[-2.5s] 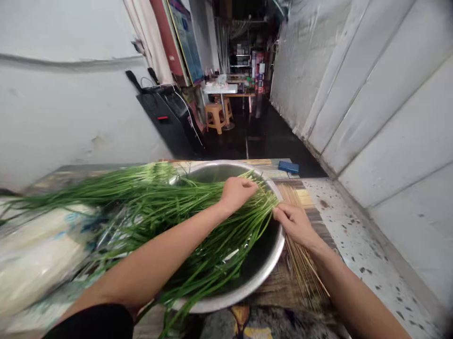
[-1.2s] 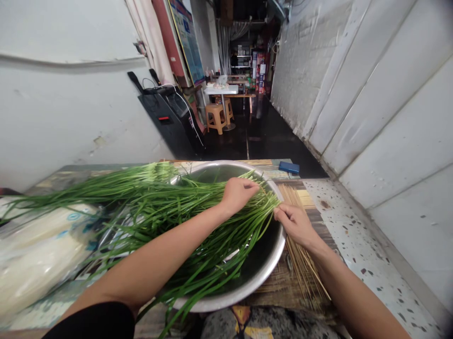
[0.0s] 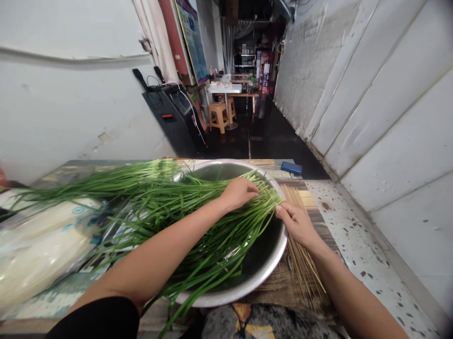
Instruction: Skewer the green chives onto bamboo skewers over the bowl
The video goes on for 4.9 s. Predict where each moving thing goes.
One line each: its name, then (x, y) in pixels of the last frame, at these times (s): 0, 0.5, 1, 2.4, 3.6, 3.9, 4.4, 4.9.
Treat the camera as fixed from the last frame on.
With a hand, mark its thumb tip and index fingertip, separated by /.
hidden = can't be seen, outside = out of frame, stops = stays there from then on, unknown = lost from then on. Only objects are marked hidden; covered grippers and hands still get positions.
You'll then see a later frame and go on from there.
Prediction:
left hand: (259, 195)/(260, 193) (257, 185)/(258, 182) (261, 186)/(262, 184) (260, 186)/(262, 184) (259, 187)/(262, 184) (259, 186)/(263, 186) (262, 191)/(269, 191) (262, 196)/(266, 193)

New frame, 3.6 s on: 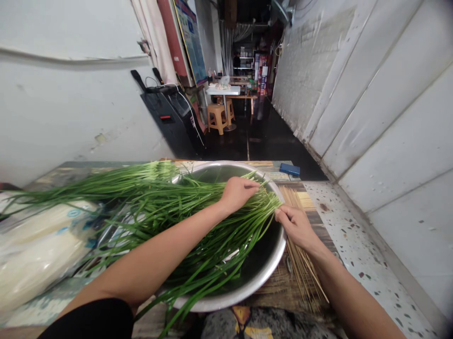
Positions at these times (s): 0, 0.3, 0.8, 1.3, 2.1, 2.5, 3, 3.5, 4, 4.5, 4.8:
left hand: (258, 188)/(261, 186) (257, 188)/(261, 187) (260, 193)/(267, 193) (261, 198)/(265, 195) (258, 188)/(260, 187) (260, 187)/(261, 187) (260, 187)/(262, 186) (260, 188)/(263, 187) (256, 189)/(260, 186) (248, 189)/(244, 192) (247, 184)/(244, 189)

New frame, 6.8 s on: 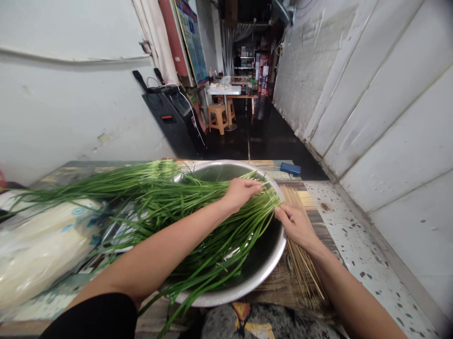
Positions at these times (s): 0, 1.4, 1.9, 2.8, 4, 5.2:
left hand: (261, 188)/(263, 186) (256, 187)/(260, 186) (259, 186)/(260, 185) (258, 186)/(261, 185) (242, 179)/(245, 179) (260, 185)/(261, 184)

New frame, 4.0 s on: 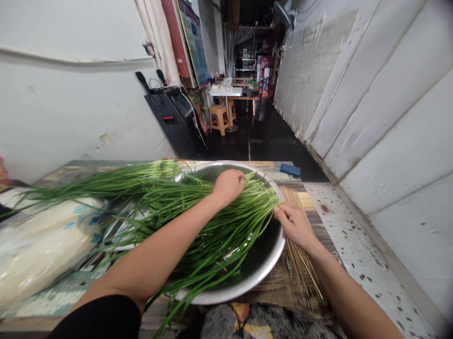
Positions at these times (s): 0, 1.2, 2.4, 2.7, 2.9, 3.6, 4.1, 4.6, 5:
left hand: (242, 180)/(245, 179) (260, 185)/(261, 184) (259, 187)/(262, 184) (260, 191)/(266, 190) (241, 174)/(247, 172) (246, 181)/(249, 183) (261, 187)/(260, 188) (261, 187)/(263, 187) (262, 188)/(264, 187)

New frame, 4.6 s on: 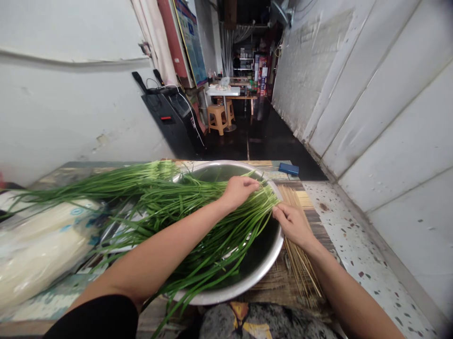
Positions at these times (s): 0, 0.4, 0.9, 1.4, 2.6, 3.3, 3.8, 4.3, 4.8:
left hand: (260, 186)/(261, 186) (260, 187)/(262, 186) (239, 184)/(238, 184) (246, 180)/(249, 183) (259, 186)/(259, 185) (252, 181)/(251, 184) (262, 184)/(264, 187) (265, 191)/(257, 201) (247, 175)/(248, 178)
right hand: (274, 207)/(279, 220) (274, 207)/(280, 220) (274, 206)/(280, 220) (273, 206)/(279, 219) (274, 207)/(280, 220) (273, 206)/(279, 219) (279, 208)/(270, 207) (279, 211)/(272, 214) (278, 206)/(276, 216)

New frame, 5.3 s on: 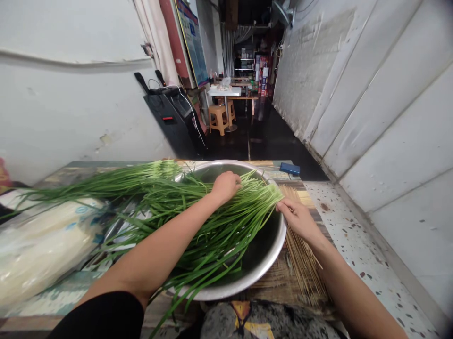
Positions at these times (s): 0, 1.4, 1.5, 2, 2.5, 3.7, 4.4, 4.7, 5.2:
left hand: (241, 186)/(240, 185) (255, 176)/(257, 185) (254, 176)/(257, 178) (254, 181)/(257, 179) stops

